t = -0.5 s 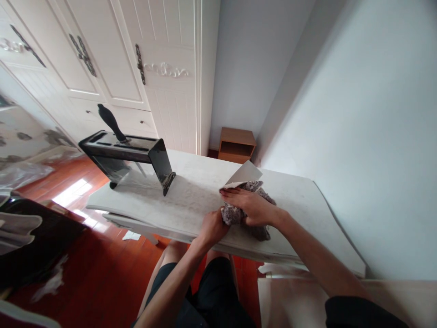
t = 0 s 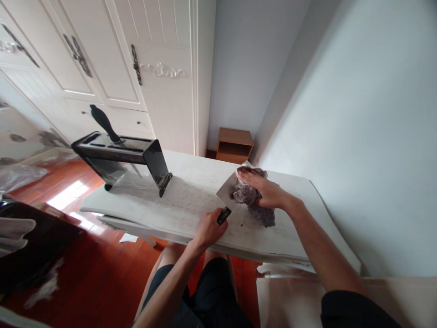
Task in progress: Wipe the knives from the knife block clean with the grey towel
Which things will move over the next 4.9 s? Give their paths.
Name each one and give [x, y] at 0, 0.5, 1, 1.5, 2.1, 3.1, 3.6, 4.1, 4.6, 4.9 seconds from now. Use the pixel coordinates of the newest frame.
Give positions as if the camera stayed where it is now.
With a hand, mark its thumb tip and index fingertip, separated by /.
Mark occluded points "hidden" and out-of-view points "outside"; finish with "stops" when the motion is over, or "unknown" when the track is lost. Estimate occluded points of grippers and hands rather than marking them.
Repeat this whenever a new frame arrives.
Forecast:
steel cleaver with black handle: [231, 190] [233, 189] [225, 181] [220, 181] [223, 184] [235, 188] [243, 191] [244, 192] [238, 189] [228, 185]
grey towel: [254, 197] [254, 196] [237, 213] [237, 221] [243, 220] [250, 214] [253, 216] [249, 219] [247, 219] [249, 210]
left hand: [222, 221]/[224, 218] [222, 221]/[224, 216] [220, 219]/[220, 212] [223, 219]/[221, 212] [222, 218]/[220, 215] [224, 220]/[225, 210] [226, 221]/[228, 210] [226, 222]/[229, 212] [224, 220]/[225, 211] [218, 212]/[221, 211]
right hand: [253, 197]/[236, 175] [251, 196]/[255, 174] [235, 215]/[233, 188] [233, 225]/[226, 202] [242, 228]/[234, 203] [249, 211]/[252, 192] [250, 210]/[255, 195] [245, 216]/[249, 200] [242, 217]/[245, 197] [247, 209]/[252, 193]

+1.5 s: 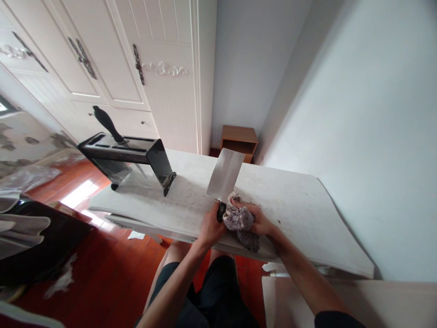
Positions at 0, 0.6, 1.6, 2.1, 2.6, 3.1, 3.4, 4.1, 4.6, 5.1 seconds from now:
steel cleaver with black handle: [224, 179] [226, 183] [240, 187] [248, 190] [248, 191] [243, 188] [232, 184] [233, 172] [237, 163] [227, 187]
grey towel: [241, 220] [247, 219] [255, 213] [258, 216] [253, 218] [252, 218] [254, 209] [240, 201] [235, 198] [244, 181]
left hand: [227, 218]/[225, 211] [226, 217]/[224, 214] [228, 219]/[229, 209] [230, 220]/[232, 209] [230, 221]/[233, 211] [229, 219]/[230, 210] [222, 211]/[225, 210] [216, 199]/[222, 207] [219, 201]/[217, 209] [225, 214]/[221, 209]
right hand: [237, 225]/[231, 201] [247, 227]/[238, 202] [253, 211]/[257, 191] [254, 209]/[260, 193] [250, 215]/[254, 199] [247, 217]/[250, 196] [252, 209]/[257, 191] [240, 191]/[237, 174] [224, 188]/[221, 174] [240, 165]/[243, 155]

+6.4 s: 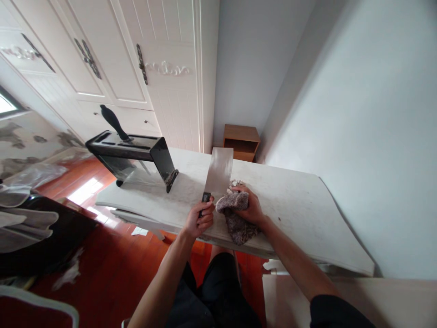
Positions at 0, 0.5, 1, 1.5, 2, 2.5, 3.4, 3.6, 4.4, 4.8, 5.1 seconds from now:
steel cleaver with black handle: [218, 177] [224, 178] [230, 180] [220, 175] [213, 175] [224, 174] [231, 174] [226, 174] [214, 173] [224, 175] [226, 175]
grey towel: [236, 212] [246, 195] [249, 193] [237, 205] [235, 212] [238, 213] [238, 211] [237, 210] [239, 206] [237, 212] [237, 214]
left hand: [211, 203]/[211, 201] [212, 210]/[211, 206] [213, 213]/[212, 208] [207, 207]/[208, 203] [211, 204]/[211, 200] [219, 205]/[215, 198] [225, 208]/[223, 208] [222, 209]/[221, 210] [205, 198]/[213, 202] [216, 198]/[219, 204] [219, 199]/[221, 207]
right hand: [232, 206]/[234, 190] [247, 184]/[254, 175] [249, 183]/[257, 173] [235, 200]/[237, 187] [233, 211]/[232, 200] [232, 205]/[222, 198] [236, 200]/[237, 201] [237, 202]/[239, 203] [242, 193]/[251, 188] [234, 196]/[241, 192] [229, 201]/[235, 196]

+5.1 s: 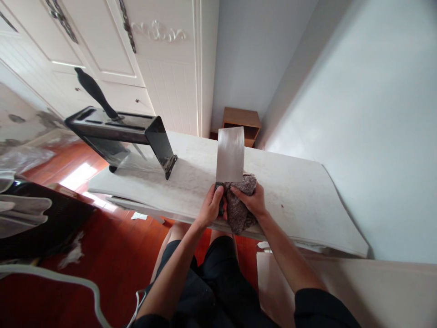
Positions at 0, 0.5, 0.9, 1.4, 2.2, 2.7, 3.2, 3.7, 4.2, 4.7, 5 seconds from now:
steel cleaver with black handle: [229, 161] [236, 161] [234, 160] [235, 163] [257, 190] [254, 192] [252, 196] [253, 193] [254, 188] stops
grey towel: [240, 201] [240, 203] [241, 201] [248, 195] [278, 188] [306, 200] [301, 197] [284, 191] [289, 182] [282, 191] [278, 193]
left hand: [222, 187]/[223, 194] [230, 188]/[231, 189] [229, 187]/[230, 192] [231, 195]/[228, 194] [234, 207]/[232, 207] [232, 204]/[228, 208] stops
right hand: [232, 189]/[238, 184] [233, 185]/[241, 180] [237, 182]/[244, 180] [249, 181]/[255, 180] [285, 174]/[294, 162] [328, 179]/[309, 162] [316, 178]/[296, 164] [296, 158]/[284, 156] [303, 158]/[304, 150] [290, 168]/[292, 156] [285, 167]/[284, 156]

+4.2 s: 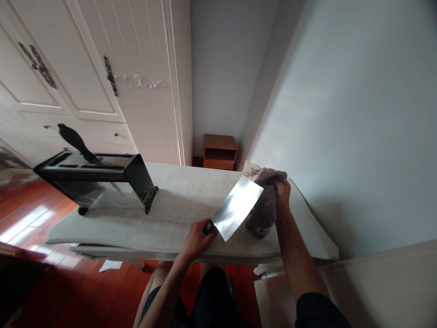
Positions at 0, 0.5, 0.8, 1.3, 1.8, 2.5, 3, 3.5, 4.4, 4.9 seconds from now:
steel cleaver with black handle: [235, 210] [232, 210] [233, 210] [234, 209] [226, 206] [191, 193] [207, 183] [213, 175] [212, 178] [201, 173]
grey towel: [263, 200] [254, 211] [252, 213] [250, 212] [239, 214] [225, 218] [226, 219] [223, 223] [221, 225] [217, 231]
left hand: [215, 229]/[211, 234] [216, 229]/[212, 233] [217, 230]/[213, 234] [217, 230]/[213, 233] [216, 231]/[215, 229] [204, 217]/[200, 219] [207, 208]/[205, 210] [212, 196]/[208, 196] [209, 201]/[209, 203] [201, 196]/[200, 201]
right hand: [269, 178]/[269, 171] [258, 189]/[257, 180] [254, 188]/[252, 179] [247, 184]/[245, 176] unknown

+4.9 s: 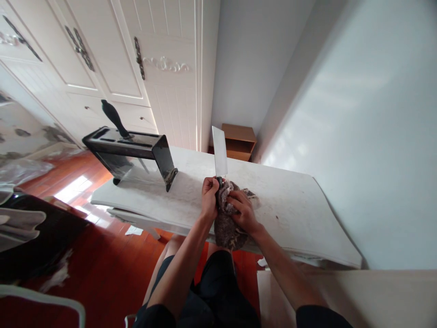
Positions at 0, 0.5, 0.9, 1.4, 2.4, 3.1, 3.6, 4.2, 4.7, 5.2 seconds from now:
steel cleaver with black handle: [221, 159] [221, 154] [226, 159] [228, 157] [217, 161] [217, 169] [213, 168] [211, 162] [216, 164] [219, 172]
grey towel: [231, 216] [234, 223] [235, 216] [234, 220] [237, 224] [236, 205] [236, 209] [241, 220] [244, 219] [251, 208]
left hand: [218, 180]/[216, 185] [216, 175]/[215, 181] [221, 180]/[223, 183] [222, 180]/[224, 180] [219, 176]/[227, 174] [230, 191]/[227, 191] [223, 188]/[221, 189] [225, 175]/[228, 172] [232, 176]/[235, 174] [228, 194]/[228, 192]
right hand: [231, 207]/[223, 200] [231, 212]/[224, 208] [237, 197]/[237, 189] [229, 208]/[224, 193] [235, 209]/[231, 199] [239, 197]/[237, 183] [237, 214]/[222, 205] [238, 217]/[233, 211] [248, 201]/[250, 197] [262, 193]/[267, 190]

